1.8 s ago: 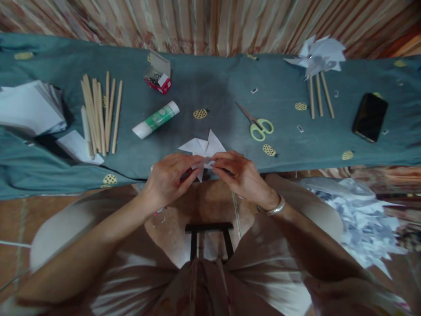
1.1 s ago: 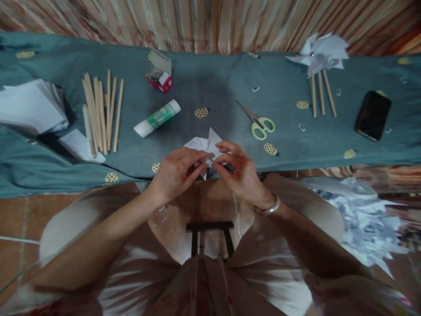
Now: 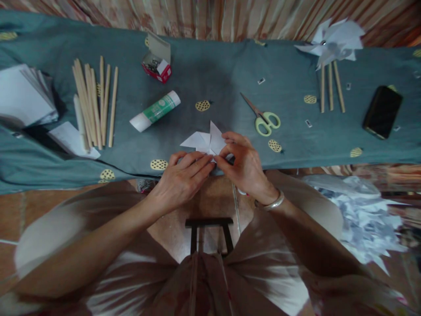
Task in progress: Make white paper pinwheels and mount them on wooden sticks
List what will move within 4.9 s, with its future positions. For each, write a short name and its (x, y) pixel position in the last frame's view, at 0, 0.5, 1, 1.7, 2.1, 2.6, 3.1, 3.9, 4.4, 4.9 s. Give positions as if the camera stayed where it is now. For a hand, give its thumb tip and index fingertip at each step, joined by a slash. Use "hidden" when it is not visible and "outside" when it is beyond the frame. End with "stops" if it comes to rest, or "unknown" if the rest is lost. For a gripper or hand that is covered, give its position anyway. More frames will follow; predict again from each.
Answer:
white paper pinwheel: (210, 149) (210, 148) (210, 148) (209, 146) (210, 147) (214, 148) (220, 143) (209, 116) (209, 131) (212, 139)
left hand: (204, 173)/(216, 165) (207, 175)/(216, 164) (208, 173)/(216, 165) (208, 175)/(215, 165) (215, 176)/(218, 162) (212, 172)/(218, 162) (207, 160)/(212, 148) (206, 120)/(209, 130) (210, 130)/(211, 136) (214, 139)/(215, 144)
right hand: (217, 156)/(221, 162) (217, 156)/(220, 161) (217, 158)/(208, 154) (218, 161)/(204, 156) (229, 148)/(217, 135) (222, 140)/(224, 130) (232, 137)/(238, 139) (226, 126)/(233, 132) (238, 138)/(235, 116) (235, 150)/(228, 142)

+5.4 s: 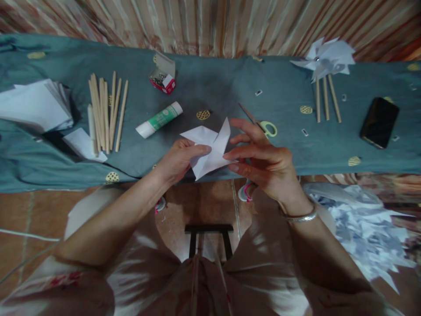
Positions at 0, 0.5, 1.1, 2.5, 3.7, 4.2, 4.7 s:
left hand: (213, 149)/(214, 151) (209, 147)/(210, 148) (213, 152)/(210, 156) (211, 149)/(212, 149) (215, 152)/(215, 154) (217, 153)/(216, 157) (217, 153)/(213, 159)
right hand: (227, 166)/(222, 160) (233, 162)/(226, 161) (226, 161)/(217, 160) (237, 150)/(224, 147) (223, 158)/(224, 160) (223, 156)/(224, 157) (223, 154)/(224, 157)

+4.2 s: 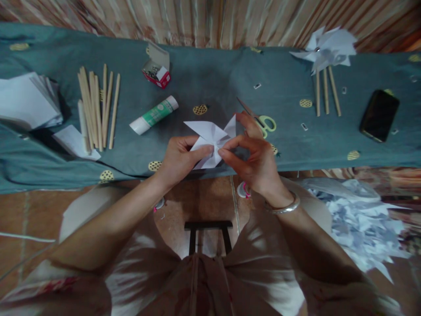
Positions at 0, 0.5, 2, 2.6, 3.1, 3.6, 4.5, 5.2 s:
white paper pinwheel: (212, 143) (213, 143) (203, 134) (201, 135) (201, 135) (197, 133) (186, 128) (188, 126)
left hand: (214, 149)/(213, 153) (215, 149)/(210, 156) (206, 137)/(202, 144) (202, 139)/(196, 149) (201, 138)/(200, 143) (200, 137)/(195, 141) (190, 130)/(189, 132) (191, 129)/(190, 128)
right hand: (220, 152)/(222, 153) (221, 150)/(222, 153) (210, 136)/(214, 122) (200, 137)/(210, 119) (200, 136)/(208, 121) (197, 134)/(206, 120) (188, 131)/(195, 118) (187, 130)/(196, 123)

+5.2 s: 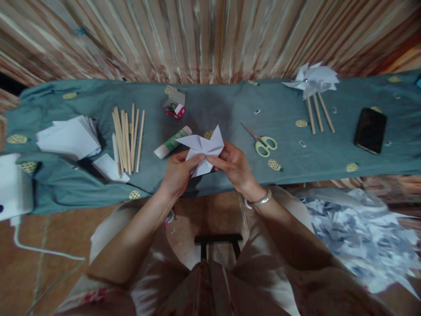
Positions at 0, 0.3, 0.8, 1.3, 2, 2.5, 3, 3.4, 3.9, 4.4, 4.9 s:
white paper pinwheel: (205, 152) (204, 151) (201, 148) (203, 150) (204, 148) (204, 148) (203, 149) (203, 149) (204, 149) (200, 150) (190, 147)
left hand: (208, 155)/(206, 153) (207, 154)/(204, 152) (204, 150)/(201, 147) (207, 153)/(204, 150) (208, 153)/(206, 149) (208, 152)/(206, 149) (208, 156)/(207, 152) (208, 155)/(206, 150) (208, 154)/(206, 151) (202, 154)/(201, 150) (192, 152)/(190, 146)
right hand: (205, 157)/(209, 148) (205, 157)/(210, 146) (209, 159)/(215, 154) (209, 157)/(212, 160) (209, 155)/(213, 158) (209, 155)/(212, 158) (210, 156)/(212, 159) (209, 156)/(211, 159) (210, 155)/(212, 159) (216, 153)/(217, 155) (217, 144)/(215, 144)

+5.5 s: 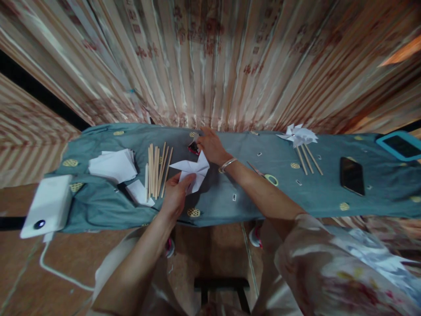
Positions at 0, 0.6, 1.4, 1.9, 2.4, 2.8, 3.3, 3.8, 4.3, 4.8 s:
white paper pinwheel: (195, 171) (194, 170) (194, 171) (192, 171) (193, 172) (194, 172) (207, 175) (222, 179) (223, 182) (223, 183)
small metal thumbtack: hidden hidden hidden hidden (197, 144) (213, 161) (219, 172) (228, 186) stops
left hand: (199, 175)/(196, 172) (197, 174)/(194, 171) (197, 175)/(194, 172) (195, 175)/(192, 172) (194, 176)/(192, 173) (197, 176)/(195, 173) (211, 180)/(208, 175) (226, 183)/(222, 184) (228, 185)/(226, 186) (228, 186)/(226, 185)
right hand: (199, 143)/(196, 145) (195, 144)/(195, 146) (194, 143)/(194, 145) (195, 143)/(193, 147) (198, 143)/(197, 146) (214, 159)/(213, 162) (227, 188)/(224, 190) (230, 188)/(228, 188) stops

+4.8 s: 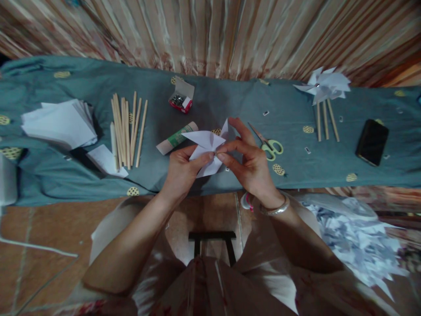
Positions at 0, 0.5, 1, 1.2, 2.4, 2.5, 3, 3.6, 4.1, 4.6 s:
white paper pinwheel: (210, 150) (210, 151) (214, 156) stops
small metal thumbtack: (215, 154) (218, 154) (221, 160) stops
left hand: (216, 154)/(214, 153) (219, 155)/(216, 152) (222, 160)/(219, 158) (224, 162)/(220, 160) (223, 162)/(219, 158) (221, 160)/(218, 157) (223, 160)/(219, 158) (223, 161)/(220, 160) (224, 164)/(220, 163) (224, 165)/(221, 162)
right hand: (217, 156)/(217, 155) (220, 156)/(219, 156) (223, 163)/(222, 162) stops

